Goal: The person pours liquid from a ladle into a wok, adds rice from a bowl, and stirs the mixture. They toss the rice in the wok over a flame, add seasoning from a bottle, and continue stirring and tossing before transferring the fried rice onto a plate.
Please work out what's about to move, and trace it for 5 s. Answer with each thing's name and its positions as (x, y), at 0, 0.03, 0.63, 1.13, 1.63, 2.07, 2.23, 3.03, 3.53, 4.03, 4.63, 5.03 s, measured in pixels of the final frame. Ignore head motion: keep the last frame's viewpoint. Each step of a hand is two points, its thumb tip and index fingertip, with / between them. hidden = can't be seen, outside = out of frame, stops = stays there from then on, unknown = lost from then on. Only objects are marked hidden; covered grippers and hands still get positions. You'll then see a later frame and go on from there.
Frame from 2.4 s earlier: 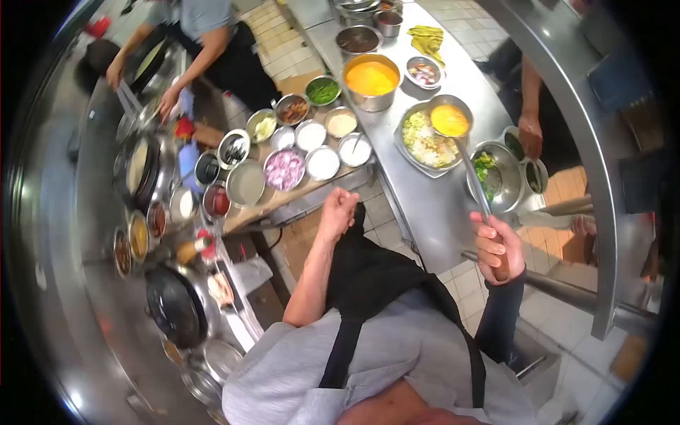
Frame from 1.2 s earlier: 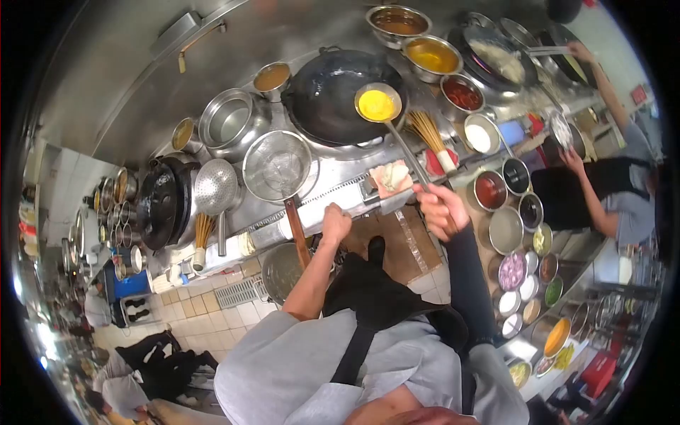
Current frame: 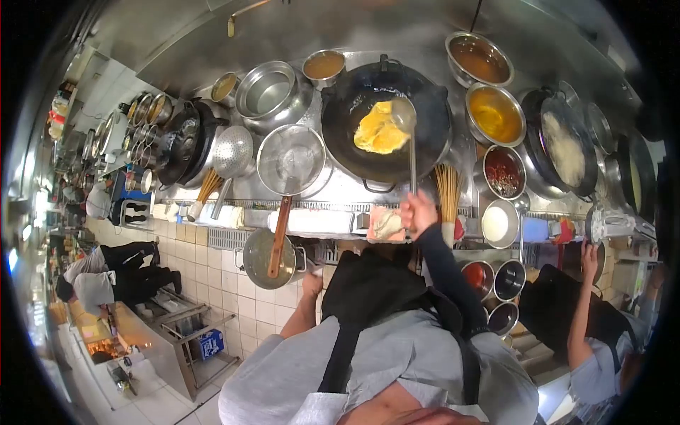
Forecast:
long-handled steel ladle: (412, 143) (413, 147) (395, 144) (390, 164) (394, 148) (404, 153) (378, 162) (382, 149) (403, 143) (381, 196) (400, 150) (388, 167)
black wok: (385, 123) (385, 123) (385, 123) (385, 123) (385, 123) (385, 123) (385, 123) (382, 121) (382, 122) (376, 160) (378, 143) (386, 121)
left hand: (320, 275)/(317, 277) (321, 281)/(318, 283) (317, 273)/(317, 274) (320, 294)/(318, 293) (312, 282)/(312, 284) (313, 287)/(311, 291) (314, 280)/(311, 282) (385, 200)/(386, 192) (384, 197)/(383, 195) (372, 224)/(369, 222) (373, 230)/(373, 227) (379, 196)/(377, 192)
right hand: (412, 194)/(410, 194) (409, 199)/(409, 199) (403, 186)/(401, 182) (394, 203)/(401, 189) (396, 202)/(391, 190) (390, 210)/(382, 207) (392, 214)/(385, 206) (401, 195)/(396, 189) (396, 200)/(388, 199) (424, 267)/(418, 261) (415, 253)/(408, 238) (382, 223)/(392, 203)

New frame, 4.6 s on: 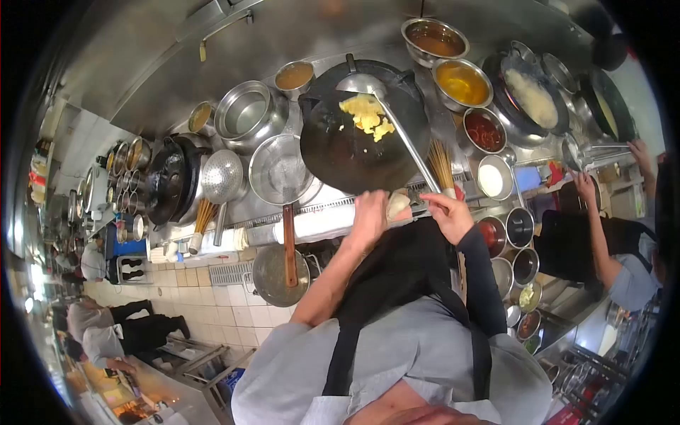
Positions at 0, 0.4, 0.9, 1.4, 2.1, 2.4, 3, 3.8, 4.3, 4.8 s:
long-handled steel ladle: (393, 120) (382, 142) (381, 158) (383, 149) (357, 146) (344, 123) (319, 118) (387, 148) (400, 164) (388, 147)
black wok: (363, 133) (364, 113) stops
perforated steel rice bowl: hidden hidden outside outside (488, 397) (462, 230) (365, 92) (511, 379) outside hidden
left hand: (384, 206)/(383, 203) (381, 174)/(378, 171) (397, 194)/(398, 200) (400, 182)/(400, 184) (351, 193)/(349, 189) (338, 170)/(334, 165) (307, 167)/(312, 163) (407, 191)/(410, 198) (412, 208)/(416, 213) (368, 221)/(365, 219)
right hand: (432, 210)/(422, 198) (391, 196)/(395, 176) (463, 304)/(464, 297) (443, 420)/(442, 418) (457, 399)/(457, 393) (447, 268)/(445, 269) (395, 113)/(411, 101) (468, 372)/(467, 367) (453, 417)/(453, 414) (448, 259)/(448, 255)

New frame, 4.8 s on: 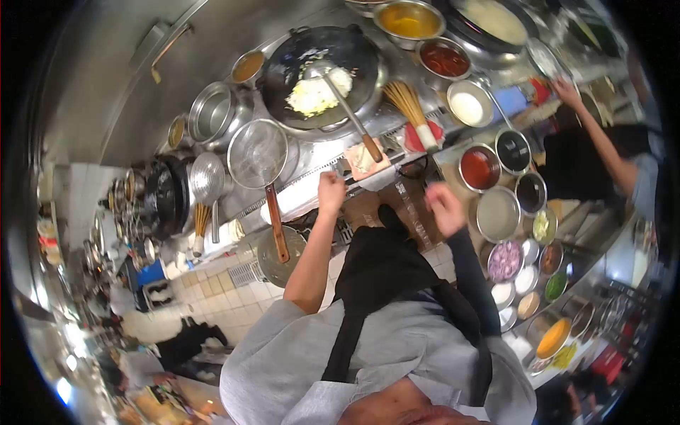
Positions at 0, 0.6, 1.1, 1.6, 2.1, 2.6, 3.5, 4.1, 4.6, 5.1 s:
long-handled steel ladle: (340, 100) (309, 46) (317, 78) (323, 85) (333, 82) (330, 110) (340, 89) (334, 81) (352, 56) (310, 57)
black wok: (321, 80) (321, 80) (321, 80) (321, 80) (317, 79) (325, 110) (325, 96) (329, 103) (317, 79) (319, 79)
small cream-colored rag: (365, 156) (364, 150) (321, 170) (286, 184) (300, 192) stops
left hand: (340, 178)/(339, 177) (365, 155)/(346, 150) (322, 169)/(305, 172) (297, 170)/(275, 170) (342, 120)/(339, 125) (336, 130)/(334, 131) (364, 148)/(359, 147) (365, 170)/(361, 167) (348, 121)/(345, 121) (349, 119)/(347, 118)
right hand: (432, 198)/(431, 192) (362, 99)/(350, 104) (350, 95)/(344, 101) (369, 122)/(365, 122) (366, 113)/(363, 114) (427, 150)/(416, 132) (401, 124)/(395, 111) (401, 122)/(397, 111) (379, 103)/(383, 97) (365, 95)/(358, 100)

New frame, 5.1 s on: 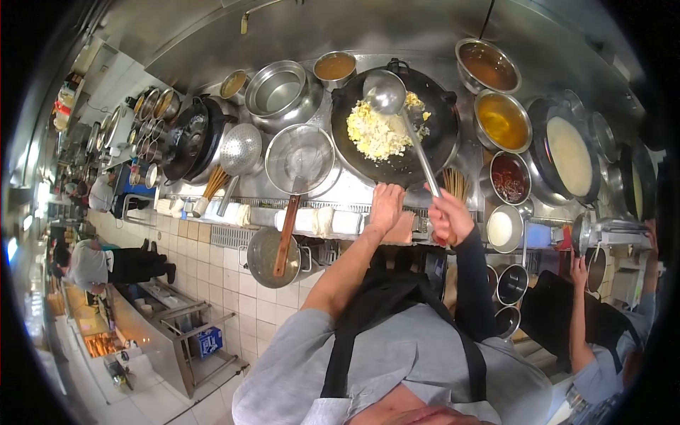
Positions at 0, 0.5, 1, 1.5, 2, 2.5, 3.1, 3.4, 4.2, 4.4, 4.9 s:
long-handled steel ladle: (407, 124) (405, 141) (438, 154) (410, 190) (406, 177) (417, 168) (423, 150) (421, 127) (394, 159) (422, 156) (412, 144)
black wok: (394, 125) (404, 126) (404, 127) (394, 162) (383, 171) (389, 162) (392, 149) (392, 133) (393, 128) stops
folded pink cloth: (401, 227) (401, 227) (401, 227) (401, 227) (401, 227) (401, 227) (401, 227) (401, 227) (398, 220) (381, 218) (397, 195)
left hand: (402, 194)/(401, 193) (405, 193)/(403, 192) (406, 193)/(403, 193) (406, 215)/(401, 212) (392, 256)/(390, 252) (393, 250)/(392, 245) (399, 231)/(397, 227) (403, 197)/(401, 195) (398, 231)/(400, 220) (376, 222)/(377, 214) (395, 207)/(398, 195)
right hand: (432, 199)/(424, 194) (420, 199)/(416, 189) (454, 199)/(448, 193) (462, 273)/(458, 247) (429, 253)/(434, 233) (442, 243)/(446, 225) (457, 239)/(463, 212) (445, 209)/(430, 194) (411, 207)/(409, 203) (440, 233)/(436, 224) (430, 185)/(422, 184)

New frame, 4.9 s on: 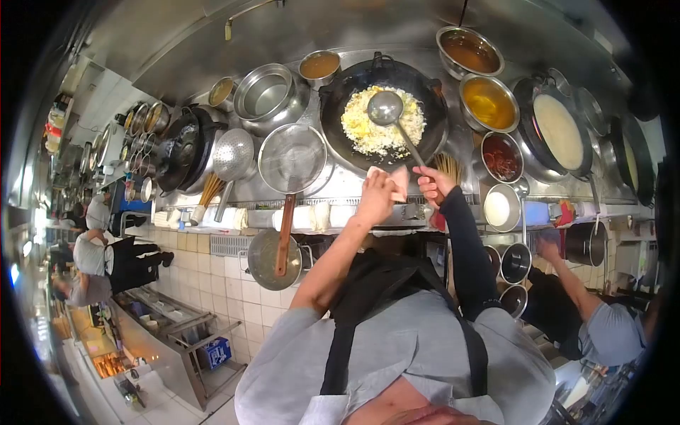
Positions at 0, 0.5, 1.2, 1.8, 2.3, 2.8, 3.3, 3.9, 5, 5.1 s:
long-handled steel ladle: (402, 131) (379, 146) (414, 141) (416, 147) (431, 122) (390, 114) (381, 127) (402, 141) (387, 141) (397, 160)
black wok: (382, 115) (383, 115) (384, 147) (383, 136) (380, 116) stops
folded pink cloth: (391, 182) (399, 184) (400, 223) (400, 213) (398, 179) (397, 177) (392, 179) (398, 180) stops
left hand: (391, 194)/(393, 182) (406, 182)/(399, 181) (403, 230)/(401, 222) (404, 219)/(397, 214) (403, 179)/(395, 179) (403, 179)/(395, 179) (399, 183)/(394, 180) (402, 181)/(394, 183) stops
right hand: (423, 169)/(415, 169) (419, 195)/(417, 177) (455, 211)/(454, 192) (459, 215)/(460, 192) (432, 179)/(435, 171) (419, 177)/(412, 169) (396, 170)/(393, 170) (415, 194)/(414, 189) (418, 195)/(417, 171) (438, 214)/(435, 189)

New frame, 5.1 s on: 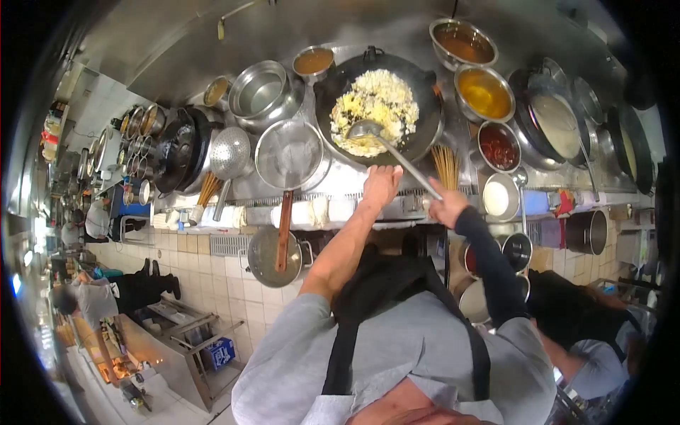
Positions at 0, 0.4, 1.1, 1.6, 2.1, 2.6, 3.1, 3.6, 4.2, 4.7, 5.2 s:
long-handled steel ladle: (393, 152) (411, 148) (410, 135) (416, 116) (380, 101) (376, 132) (390, 143) (418, 129) (397, 157) (408, 137) (408, 129)
black wok: (377, 110) (377, 126) (379, 136) (375, 108) (373, 106) (376, 109) (376, 106) (377, 108) (378, 112) (378, 139) (378, 127)
folded pink cloth: (395, 173) (399, 195) (398, 218) (396, 171) (395, 170) (392, 172) (395, 171) (397, 170) (397, 176) (396, 220) (395, 204)
left hand: (402, 175)/(394, 177) (405, 196)/(396, 197) (402, 221)/(395, 216) (401, 172)/(393, 171) (399, 173)/(394, 170) (395, 174)/(391, 172) (398, 170)/(392, 173) (399, 170)/(392, 175) (400, 173)/(392, 178) (399, 228)/(394, 225) (396, 209)/(389, 208)
right hand: (437, 205)/(432, 179) (456, 203)/(455, 192) (453, 204)/(454, 182) (436, 170)/(435, 165) (414, 165)/(414, 151) (401, 174)/(395, 172) (421, 197)/(418, 197) (434, 181)/(437, 184) (448, 214)/(443, 191) (450, 206)/(451, 188) (448, 192)/(448, 177)

